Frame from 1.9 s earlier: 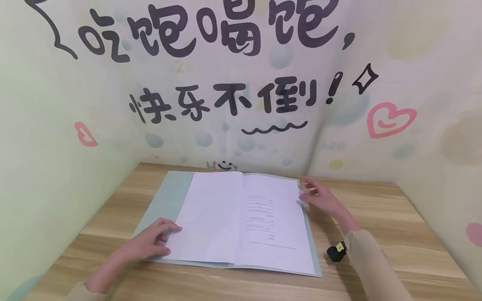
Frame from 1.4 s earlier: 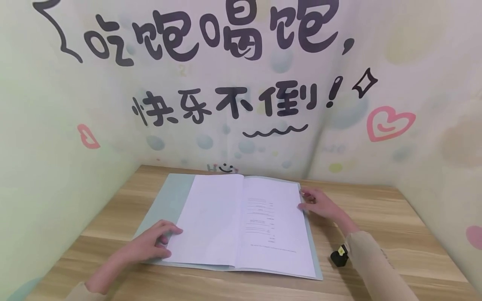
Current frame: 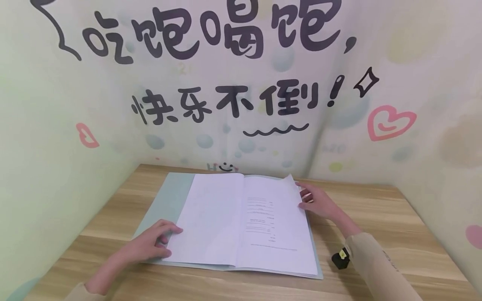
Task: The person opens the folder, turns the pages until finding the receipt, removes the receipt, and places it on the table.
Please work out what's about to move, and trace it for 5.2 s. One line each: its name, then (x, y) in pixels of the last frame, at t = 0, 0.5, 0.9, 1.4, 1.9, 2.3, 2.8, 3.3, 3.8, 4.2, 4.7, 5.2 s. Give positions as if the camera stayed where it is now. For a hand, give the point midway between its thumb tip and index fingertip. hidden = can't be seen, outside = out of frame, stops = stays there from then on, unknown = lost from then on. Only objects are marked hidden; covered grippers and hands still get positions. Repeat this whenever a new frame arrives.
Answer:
white page with short printed lines: (273, 222) (274, 222) (274, 221) (271, 220) (259, 219) (247, 216) (229, 215) (215, 217) (206, 218) stops
left hand: (177, 243) (177, 242) (177, 243) (176, 243) (176, 243) (175, 242) (175, 240) (174, 235) (171, 233) stops
right hand: (296, 194) (296, 192) (294, 187) (282, 175) (254, 173) (239, 177) (225, 183) (211, 186) (199, 189) (196, 194) (195, 200) (193, 207)

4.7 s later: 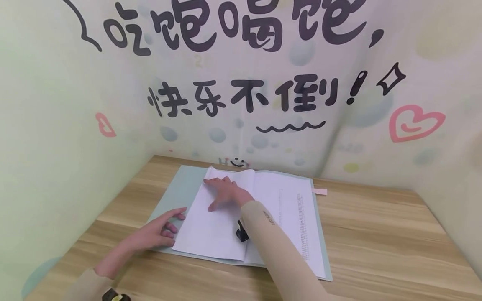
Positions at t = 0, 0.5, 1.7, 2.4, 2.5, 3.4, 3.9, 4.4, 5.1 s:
right hand: (206, 194) (204, 201) (209, 191) (242, 178) (249, 176) (293, 185) (305, 194) (307, 198) (306, 198)

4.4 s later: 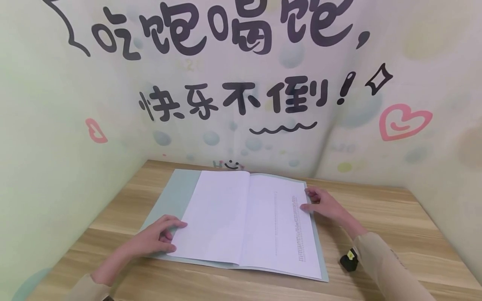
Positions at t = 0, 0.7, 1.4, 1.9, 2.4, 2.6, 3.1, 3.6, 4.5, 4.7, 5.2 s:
white page with sideways printed text: (280, 223) (279, 223) (277, 221) (278, 221) (279, 221) (279, 221) (278, 220) (267, 219) (236, 217) (228, 215) (214, 217)
right hand: (301, 198) (301, 198) (302, 193) (302, 196) (305, 189) (304, 186) (292, 180) (266, 170) (228, 179) (221, 182) (204, 187)

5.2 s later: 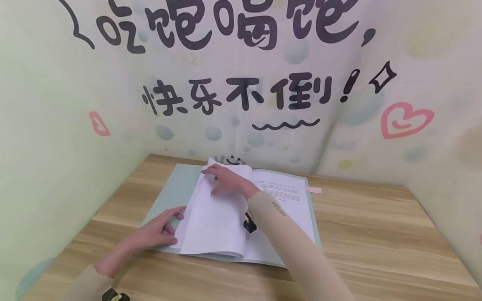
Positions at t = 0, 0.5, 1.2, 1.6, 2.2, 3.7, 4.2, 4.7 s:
right hand: (206, 182) (204, 183) (204, 193) (204, 193) (204, 194) (214, 183) (254, 172) (289, 175)

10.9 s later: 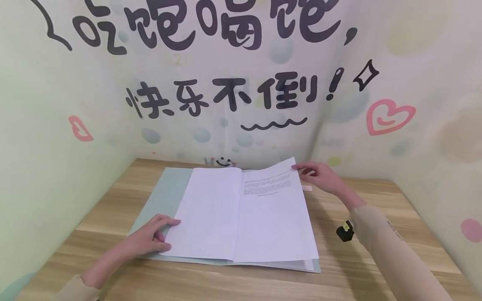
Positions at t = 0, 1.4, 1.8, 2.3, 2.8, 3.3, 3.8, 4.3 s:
white page with printed paragraph: (274, 212) (258, 215) (240, 211) (229, 212) (223, 213) (211, 213) (205, 214) (205, 214)
right hand: (295, 172) (256, 170) (244, 169) (232, 176) (222, 182) (211, 187) (200, 189) (194, 194)

